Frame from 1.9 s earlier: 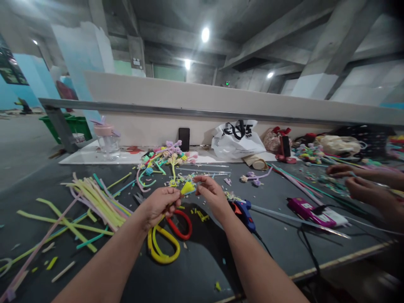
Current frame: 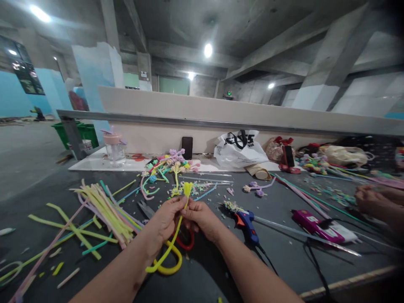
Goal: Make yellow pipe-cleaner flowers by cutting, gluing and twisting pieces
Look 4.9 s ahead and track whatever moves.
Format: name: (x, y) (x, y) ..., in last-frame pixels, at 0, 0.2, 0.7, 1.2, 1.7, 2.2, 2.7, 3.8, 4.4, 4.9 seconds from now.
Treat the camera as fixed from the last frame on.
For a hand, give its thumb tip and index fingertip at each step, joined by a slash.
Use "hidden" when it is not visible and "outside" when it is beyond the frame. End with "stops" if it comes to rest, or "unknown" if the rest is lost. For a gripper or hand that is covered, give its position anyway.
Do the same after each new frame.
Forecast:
yellow pipe-cleaner flower with long stem: (186, 199) (188, 197) (178, 186) (180, 191) (180, 192) (181, 192) (186, 194) stops
blue hot glue gun: (247, 225) (247, 225) (247, 225) (247, 225) (242, 219) (248, 223) (223, 225) (218, 222) (227, 221) (219, 221)
left hand: (191, 198)/(194, 202) (192, 200)/(193, 205) (182, 193)/(179, 197) (181, 196)/(180, 201) (182, 196)/(182, 202) (182, 195)/(181, 202) (184, 201)/(182, 209) (184, 203)/(183, 211) (184, 200)/(185, 204) (185, 201)/(185, 206)
right hand: (181, 210)/(186, 223) (181, 211)/(186, 223) (192, 202)/(190, 207) (213, 221)/(209, 224) (241, 224)/(249, 232) (251, 221)/(243, 220) (219, 239)/(216, 228) (212, 232)/(213, 229) (219, 232)/(218, 221) (210, 231)/(210, 222)

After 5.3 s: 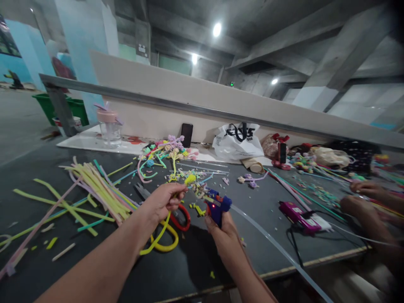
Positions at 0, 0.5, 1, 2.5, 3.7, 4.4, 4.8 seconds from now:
yellow pipe-cleaner flower with long stem: (188, 182) (187, 181) (188, 179) (182, 176) (183, 176) (186, 180) (186, 182)
blue hot glue gun: (218, 207) (224, 206) (220, 204) (236, 211) stops
left hand: (187, 187)/(185, 192) (186, 187)/(185, 190) (185, 187)/(183, 189) (177, 182)/(176, 189) (178, 182)/(179, 187) (181, 184)/(183, 187) (184, 186)/(183, 191)
right hand: (208, 216)/(207, 211) (213, 214)/(211, 207) (210, 215)/(209, 206) (190, 202)/(184, 201) (190, 182)/(191, 184) (195, 179)/(193, 181) (196, 179)/(194, 181)

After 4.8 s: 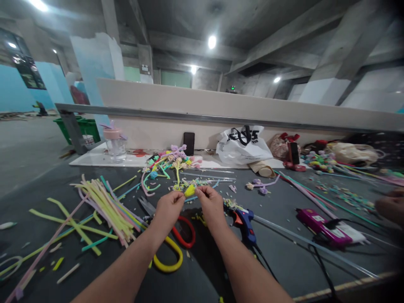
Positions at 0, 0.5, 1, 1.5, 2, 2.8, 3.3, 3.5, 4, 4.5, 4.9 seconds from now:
yellow pipe-cleaner flower with long stem: (187, 194) (187, 193) (187, 194) (187, 195) (187, 195) (186, 194) (182, 191) (179, 190) (181, 191) (187, 191) (187, 192)
left hand: (185, 198)/(184, 204) (186, 197)/(184, 203) (186, 199)/(186, 204) (187, 201)/(183, 207) (186, 200)/(182, 206) (186, 199)/(186, 203) (183, 196)/(179, 201) (180, 197)/(174, 200) (184, 201)/(179, 202) (187, 201)/(185, 204) (188, 201)/(183, 204)
right hand: (198, 190)/(196, 192) (197, 191)/(195, 193) (197, 192)/(196, 194) (196, 192)/(195, 195) (198, 190)/(196, 190) (203, 187)/(200, 188) (204, 188)/(202, 192) (209, 182)/(204, 190) (210, 224)/(204, 224) (206, 211)/(200, 209) (199, 211)/(200, 212)

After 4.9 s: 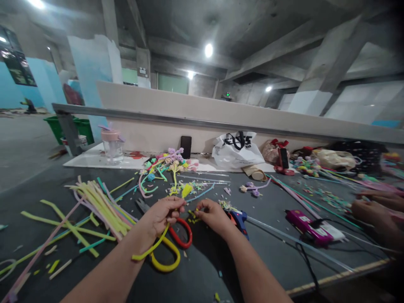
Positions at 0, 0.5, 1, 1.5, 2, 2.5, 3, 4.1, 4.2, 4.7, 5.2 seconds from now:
yellow pipe-cleaner flower with long stem: (184, 194) (188, 198) (192, 203) (191, 205) (191, 207) (191, 208) (193, 206) (193, 208) (194, 206) (193, 202) (195, 201)
left hand: (185, 202)/(181, 205) (189, 206)/(184, 207) (193, 209)/(186, 212) (192, 212)/(188, 214) (193, 214)/(188, 215) (193, 214)/(188, 216) (193, 213)/(187, 215) (192, 213)/(189, 216) (192, 213)/(189, 216) (190, 207)/(192, 212) (188, 207)/(191, 207)
right hand: (195, 212)/(197, 213) (199, 201)/(200, 203) (200, 201)/(200, 202) (199, 200)/(200, 202) (198, 202)/(199, 202) (198, 202)/(199, 204) (199, 199)/(197, 200) (198, 203)/(198, 201) (200, 201)/(198, 195) (205, 196)/(201, 192) (204, 199)/(201, 192)

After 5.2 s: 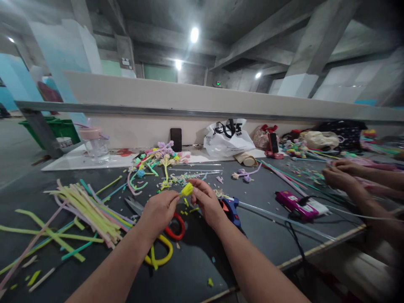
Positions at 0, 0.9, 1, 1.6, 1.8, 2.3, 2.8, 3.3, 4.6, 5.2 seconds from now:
yellow pipe-cleaner flower with long stem: (185, 192) (183, 199) (183, 199) (184, 195) (185, 195) (185, 195) (185, 196) (182, 198) (184, 201) (181, 201)
left hand: (178, 198)/(181, 199) (182, 204)/(184, 199) (181, 203)/(183, 199) (180, 200)/(182, 194) (180, 199)/(182, 195) (182, 201)/(181, 190) (181, 203)/(183, 196) (180, 202)/(183, 198) (181, 198)/(183, 197) (187, 204)/(184, 193)
right hand: (194, 189)/(190, 182) (185, 196)/(186, 195) (185, 196)/(185, 195) (185, 198)/(185, 189) (185, 199)/(186, 192) (188, 195)/(190, 192) (187, 195)/(189, 192) (185, 197)/(188, 195) (190, 198)/(196, 194) (191, 194)/(195, 192)

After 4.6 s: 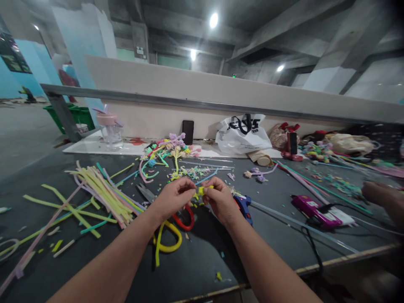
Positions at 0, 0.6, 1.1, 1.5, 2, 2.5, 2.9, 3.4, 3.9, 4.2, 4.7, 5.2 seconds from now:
yellow pipe-cleaner flower with long stem: (198, 194) (194, 193) (190, 196) (189, 196) (187, 196) (194, 188) (208, 180) (213, 177) (216, 183) (216, 193) (212, 193) (210, 187)
left hand: (195, 191)/(196, 190) (200, 197)/(198, 186) (197, 195)/(198, 191) (195, 193)/(195, 193) (196, 195)/(196, 194) (198, 197)/(198, 187) (198, 194)/(198, 189) (191, 186)/(196, 173) (192, 188)/(201, 180) (198, 194)/(205, 188) (202, 195)/(204, 190) (200, 193)/(201, 194)
right hand: (204, 191)/(210, 189) (205, 188)/(210, 187) (200, 190)/(205, 190) (199, 190)/(201, 186) (199, 193)/(201, 191) (208, 187)/(209, 186) (208, 187)/(209, 183) (212, 184)/(214, 179) (214, 188)/(216, 181) (213, 190)/(214, 186) (209, 190)/(208, 185) (207, 192)/(208, 188)

